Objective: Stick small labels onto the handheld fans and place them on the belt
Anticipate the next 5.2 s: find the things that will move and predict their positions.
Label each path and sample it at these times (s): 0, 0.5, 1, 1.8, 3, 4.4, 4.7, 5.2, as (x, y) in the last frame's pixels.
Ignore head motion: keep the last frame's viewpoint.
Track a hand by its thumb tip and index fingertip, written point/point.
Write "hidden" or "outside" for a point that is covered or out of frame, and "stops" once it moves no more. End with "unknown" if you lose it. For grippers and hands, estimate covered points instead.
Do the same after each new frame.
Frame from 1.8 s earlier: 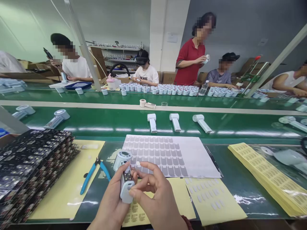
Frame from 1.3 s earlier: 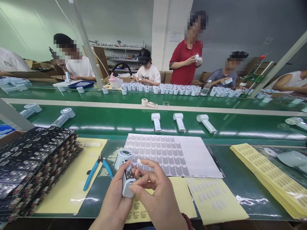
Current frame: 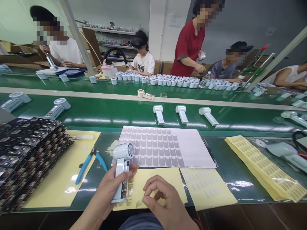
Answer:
light blue handheld fan: (122, 170) (136, 155) (140, 148) (137, 113) (139, 111) stops
light blue handheld fan: (57, 109) (57, 109) (57, 109) (57, 109) (95, 98) (124, 161) (127, 162) (109, 174)
small gray label: hidden hidden hidden hidden (176, 136) (128, 176) hidden hidden
left hand: (136, 170)/(133, 165) (132, 148)/(136, 147) (135, 144)/(138, 143) (138, 118)/(137, 116) (102, 102)/(101, 105) (130, 149)/(129, 153) (131, 154)/(132, 153) (119, 170)/(120, 164)
right hand: (143, 200)/(144, 202) (137, 173)/(139, 176) (139, 167)/(140, 170) (180, 140)/(176, 131) (180, 133)/(182, 130) (129, 175)/(134, 159) (126, 178)/(140, 150) (135, 171)/(135, 175)

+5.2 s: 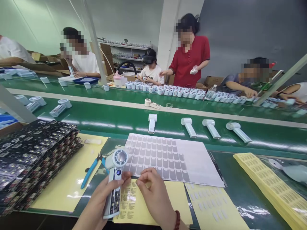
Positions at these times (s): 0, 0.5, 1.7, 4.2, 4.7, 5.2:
light blue handheld fan: (115, 181) (115, 184) (145, 157) (147, 120) stops
light blue handheld fan: (60, 107) (60, 107) (60, 107) (135, 90) (120, 168) (115, 182)
left hand: (124, 178)/(125, 172) (127, 179)/(127, 172) (151, 164)/(149, 152) (144, 114)/(143, 109) (133, 162)/(135, 160) (129, 163)/(126, 166)
right hand: (139, 181)/(139, 186) (140, 180)/(141, 184) (154, 163)/(153, 168) unknown

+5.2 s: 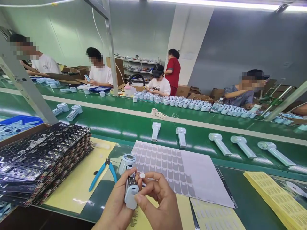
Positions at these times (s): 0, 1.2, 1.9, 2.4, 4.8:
light blue handheld fan: (130, 181) (126, 180) (123, 188) (144, 175) (150, 126)
left hand: (136, 169)/(134, 171) (134, 178)/(133, 174) (135, 189)/(133, 180) (141, 165)/(145, 164) unknown
right hand: (135, 197)/(142, 180) (152, 179)/(153, 171) (147, 190)/(147, 194) (145, 192)/(147, 196) unknown

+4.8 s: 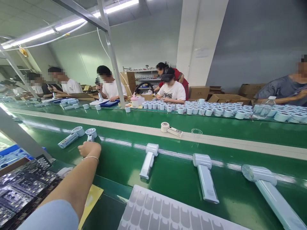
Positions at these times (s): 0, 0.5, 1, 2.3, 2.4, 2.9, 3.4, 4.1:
light blue handheld fan: hidden (127, 137) outside hidden hidden hidden hidden outside

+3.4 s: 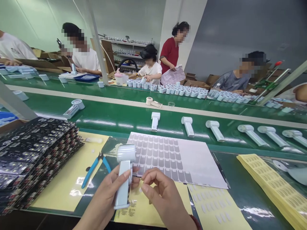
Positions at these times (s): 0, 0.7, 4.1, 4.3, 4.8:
light blue handheld fan: (124, 176) (141, 161) (137, 119) stops
light blue handheld fan: (73, 109) (73, 109) (128, 177) (126, 183) (123, 180)
small gray label: hidden hidden (146, 207) (130, 201) (127, 196)
left hand: (132, 169)/(134, 166) (138, 155)/(138, 152) (134, 164)/(135, 163) (134, 164)/(134, 165) (132, 165)/(132, 167)
right hand: (142, 187)/(144, 190) (141, 180)/(139, 183) (153, 194)/(160, 172) (131, 200)/(141, 170) (132, 197)/(137, 168)

